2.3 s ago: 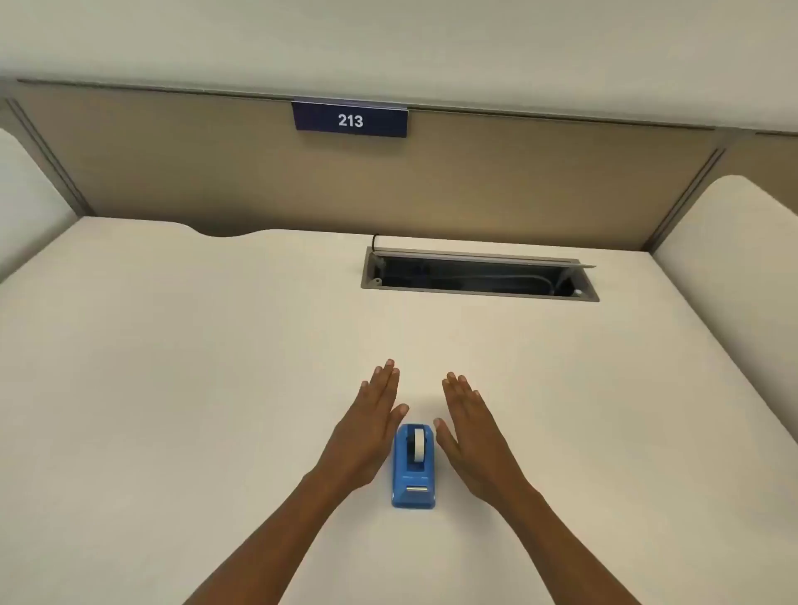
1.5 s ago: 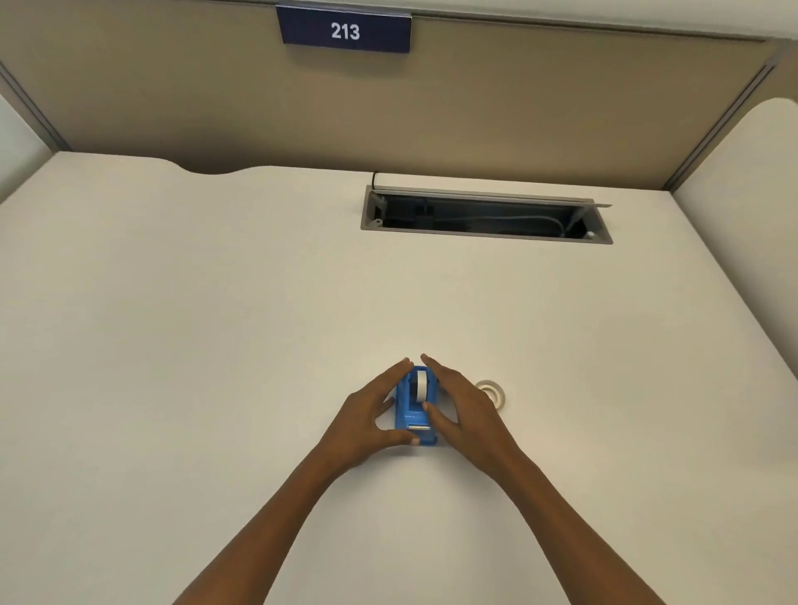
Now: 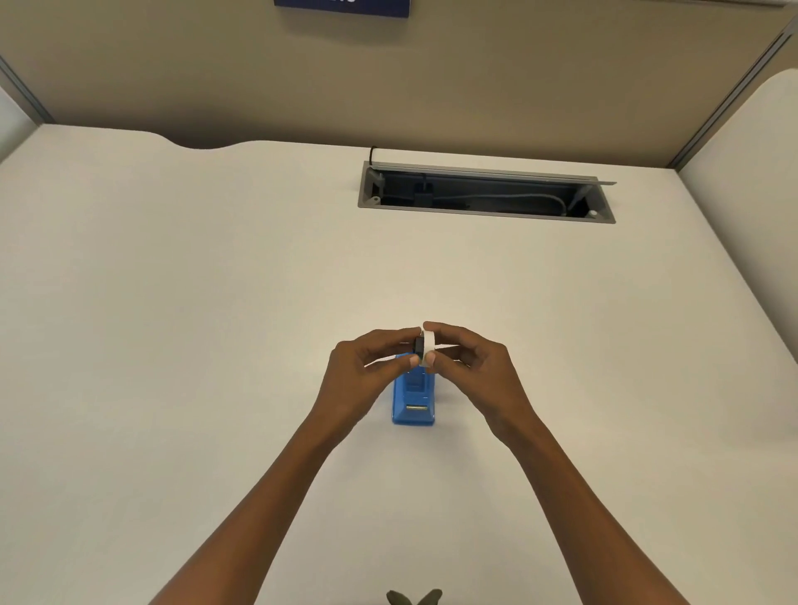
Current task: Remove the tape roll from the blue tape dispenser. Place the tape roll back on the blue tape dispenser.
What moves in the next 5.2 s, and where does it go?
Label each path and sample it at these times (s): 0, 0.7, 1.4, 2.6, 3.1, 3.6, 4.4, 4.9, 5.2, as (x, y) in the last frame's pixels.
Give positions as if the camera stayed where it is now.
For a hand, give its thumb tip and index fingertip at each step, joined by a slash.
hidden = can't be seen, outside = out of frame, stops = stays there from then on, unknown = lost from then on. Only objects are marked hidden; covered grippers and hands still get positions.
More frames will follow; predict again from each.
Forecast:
white tape roll: (429, 343) (432, 339) (433, 342) (437, 306) (425, 296) stops
black spool hub: (419, 344) (422, 339) (423, 343) (412, 334) (403, 328) (401, 328) (415, 336) (422, 343) (424, 343)
clear glossy tape roll: (479, 375) (479, 375) (479, 375) (479, 375) (479, 375) (481, 372) (484, 367) (480, 358) (456, 345)
left hand: (417, 356)/(421, 328) (422, 339)/(428, 323) (421, 343)/(428, 329) (409, 335)/(411, 322) (399, 331)/(399, 318) (399, 334)/(399, 320) (412, 340)/(413, 327) (419, 349)/(418, 335) (419, 349)/(418, 334)
right hand: (426, 355)/(425, 326) (429, 349)/(427, 325) (432, 357)/(429, 325) (432, 323)/(441, 292) (419, 312)/(430, 283) (418, 314)/(425, 283) (460, 387)/(470, 353) (475, 384)/(472, 347) (449, 378)/(452, 338)

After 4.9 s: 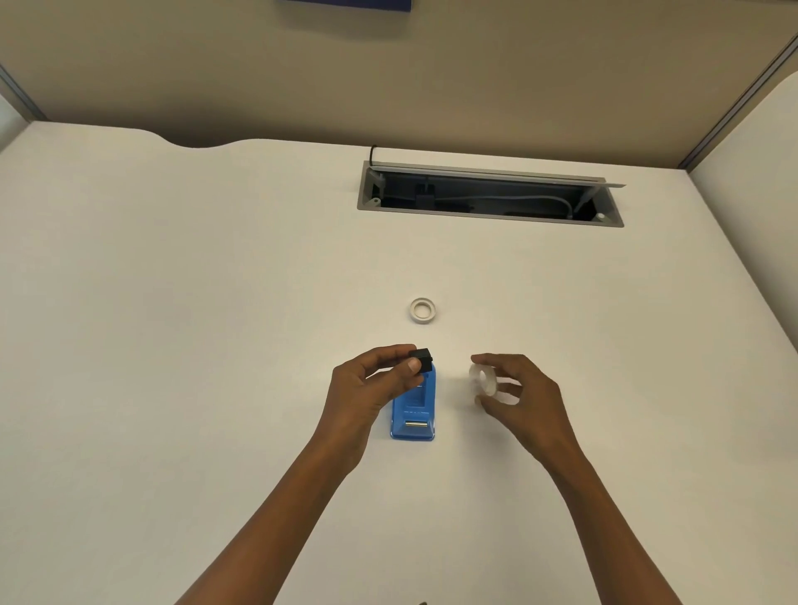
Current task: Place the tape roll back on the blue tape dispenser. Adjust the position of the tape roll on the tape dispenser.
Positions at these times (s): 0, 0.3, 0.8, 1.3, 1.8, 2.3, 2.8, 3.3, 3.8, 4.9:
black spool hub: (421, 359) (424, 359) (423, 365) (421, 370) (419, 375) (414, 374) (415, 372) (412, 378) stops
clear glossy tape roll: (483, 379) (457, 374) (439, 373) (429, 376) (424, 380) (420, 373) (419, 372) (418, 376) stops
left hand: (418, 366)/(417, 350) (418, 366)/(417, 349) (418, 369)/(417, 352) (421, 377)/(422, 358) (419, 379)/(421, 361) (399, 386)/(393, 353) (402, 385)/(396, 355) (403, 388)/(395, 357) (408, 400)/(399, 365) (423, 380)/(419, 350)
right hand: (477, 399)/(474, 361) (450, 397)/(453, 356) (433, 399)/(440, 348) (429, 399)/(431, 350) (423, 402)/(422, 355) (415, 391)/(423, 348) (418, 386)/(424, 347) (416, 387)/(420, 348) (414, 386)/(419, 345) (441, 376)/(421, 360)

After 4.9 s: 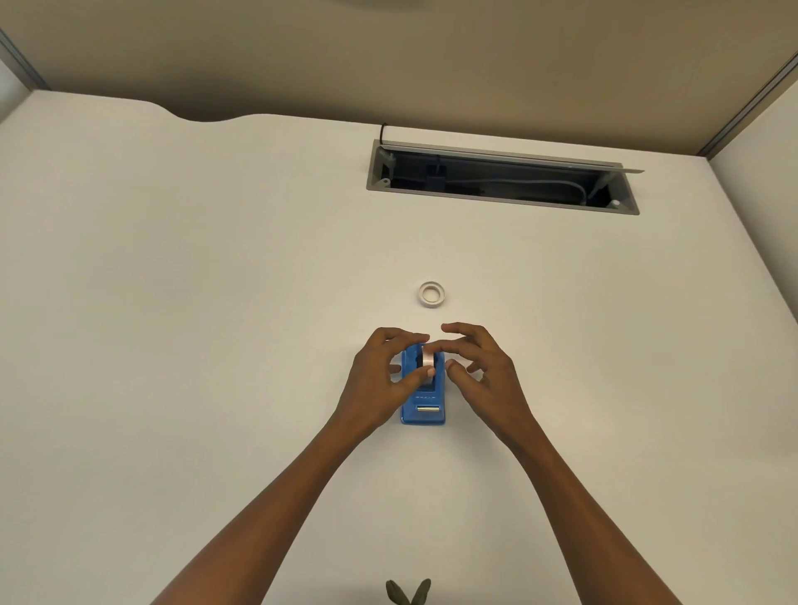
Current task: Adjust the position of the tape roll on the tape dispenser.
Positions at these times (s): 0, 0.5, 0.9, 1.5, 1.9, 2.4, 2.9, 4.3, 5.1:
left hand: (432, 364)/(429, 334) (429, 368)/(423, 327) (430, 367)/(428, 336) (431, 371)/(429, 340) (433, 381)/(426, 337) (430, 375)/(427, 341) stops
right hand: (450, 360)/(430, 344) (441, 359)/(428, 336) (445, 361)/(427, 345) (444, 359)/(428, 335) (453, 365)/(432, 352) (441, 364)/(433, 341) (444, 370)/(429, 354) (451, 366)/(432, 348) (430, 374)/(429, 340)

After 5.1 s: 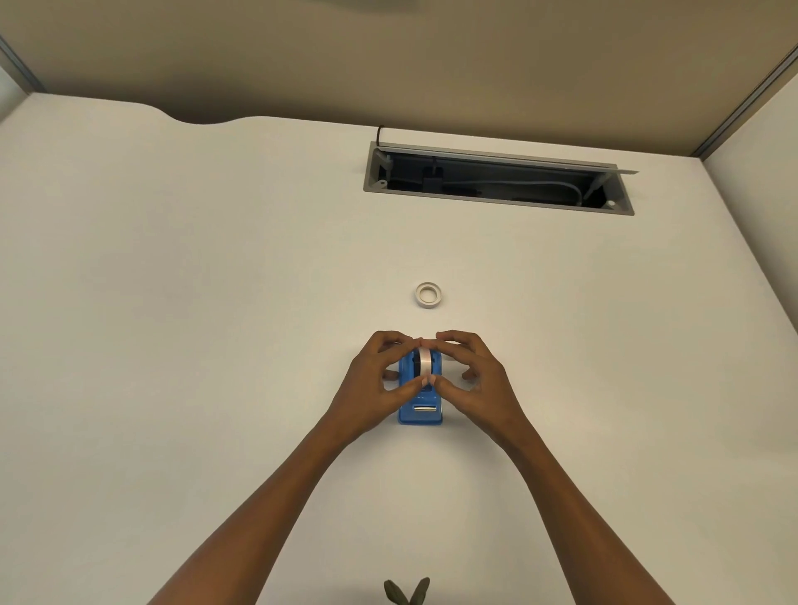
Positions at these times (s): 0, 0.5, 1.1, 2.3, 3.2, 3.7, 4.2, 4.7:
left hand: (427, 374)/(422, 337) (424, 379)/(421, 339) (425, 376)/(425, 339) (425, 377)/(428, 340) (425, 380)/(430, 341) (430, 388)/(426, 329) (424, 422)/(419, 341) (422, 420)/(417, 344)
right hand: (426, 374)/(426, 340) (423, 369)/(425, 340) (422, 371)/(423, 346) (428, 369)/(428, 360) (424, 370)/(428, 362) (424, 363)/(425, 359) (429, 372)/(430, 376) (433, 393)/(433, 396)

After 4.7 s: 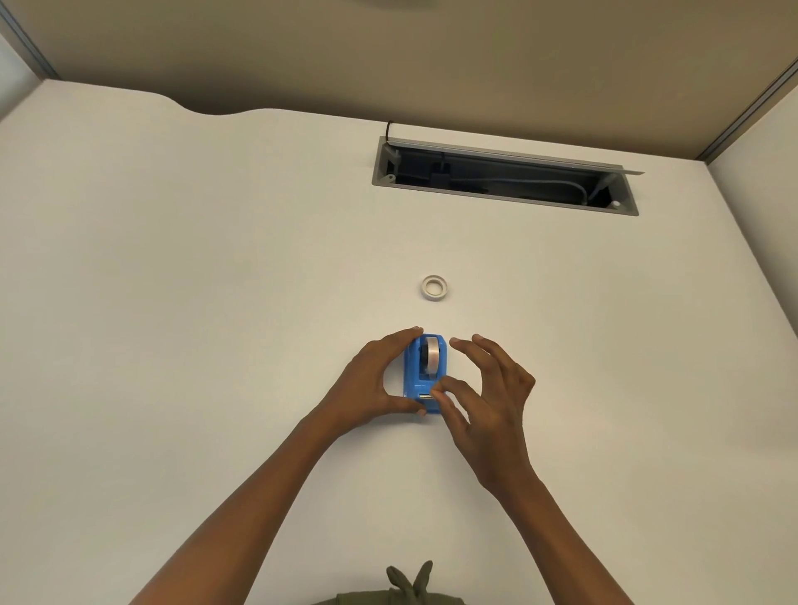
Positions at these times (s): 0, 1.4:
right hand: (439, 380)/(439, 384) (454, 398)/(438, 399)

